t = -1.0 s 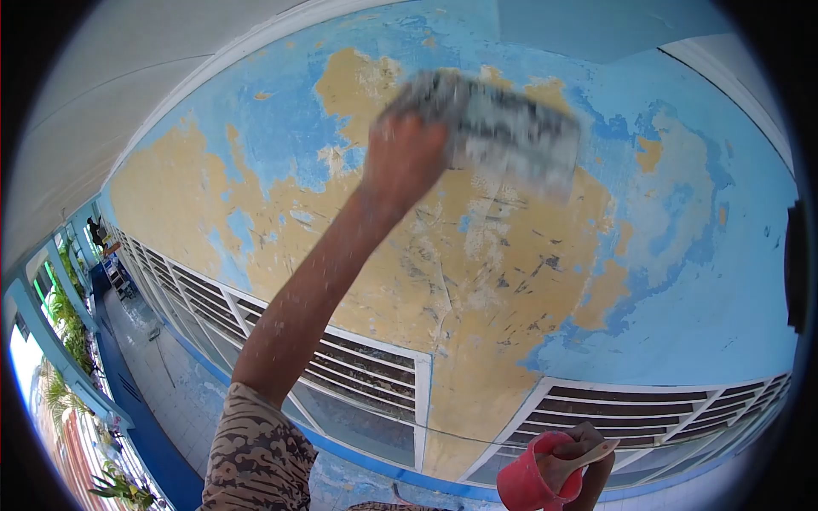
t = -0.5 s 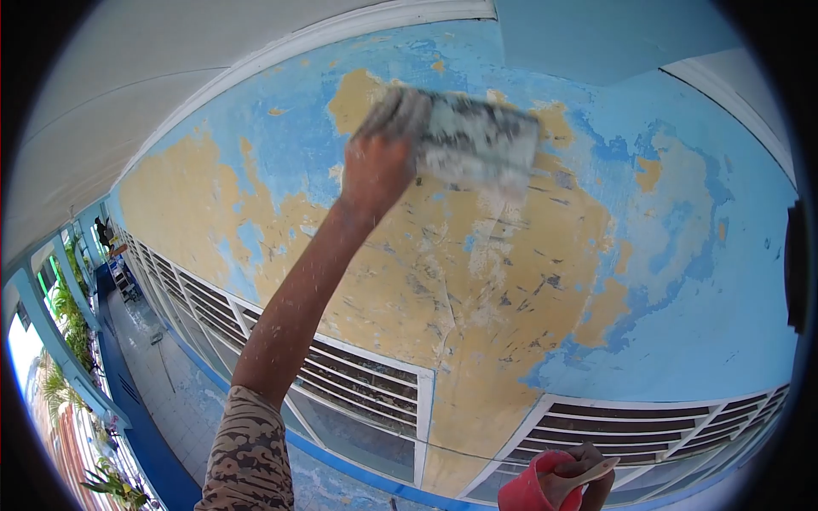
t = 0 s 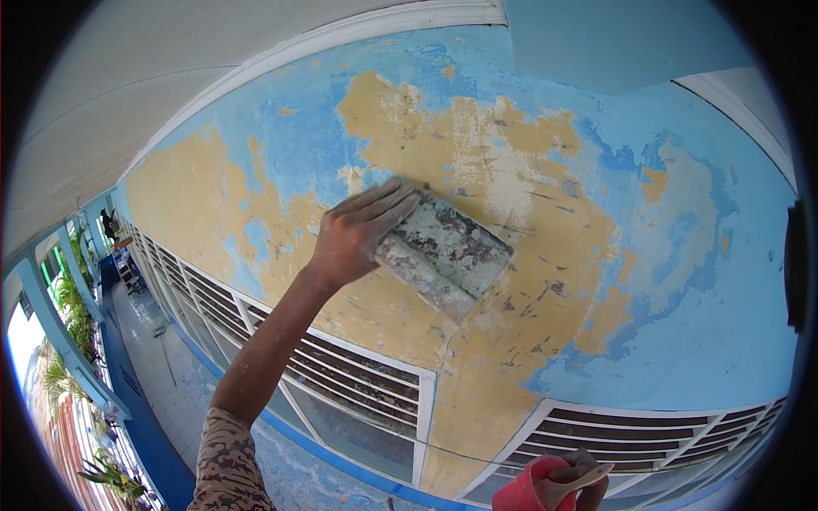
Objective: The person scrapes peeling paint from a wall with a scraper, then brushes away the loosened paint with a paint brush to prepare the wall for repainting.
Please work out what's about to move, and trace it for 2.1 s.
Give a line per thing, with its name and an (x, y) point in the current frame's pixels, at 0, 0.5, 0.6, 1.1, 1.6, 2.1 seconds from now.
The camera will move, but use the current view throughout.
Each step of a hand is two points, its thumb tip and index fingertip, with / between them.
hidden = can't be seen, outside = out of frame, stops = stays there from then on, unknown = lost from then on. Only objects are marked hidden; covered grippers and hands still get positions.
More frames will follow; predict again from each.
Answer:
paint-stained metal scraper trowel: (441, 253) (415, 408) (409, 405) (407, 415) (434, 470) (430, 474)
red plastic dipper: (532, 489) (521, 492) (519, 493) (511, 493) (473, 477) (458, 467)
wooden-handled paint brush: (571, 485) (563, 491) (559, 494) (544, 493) (492, 474) (475, 469)
left hand: (398, 236)/(417, 204) (390, 420)/(383, 404) (387, 414)/(385, 396) (396, 435)/(412, 431) (427, 488)/(438, 489) (423, 496)/(432, 497)
right hand: (580, 468)/(570, 474) (567, 463)/(558, 463) (558, 466)/(549, 465) (533, 480)/(526, 478) (494, 464)/(497, 466) (474, 455)/(477, 458)

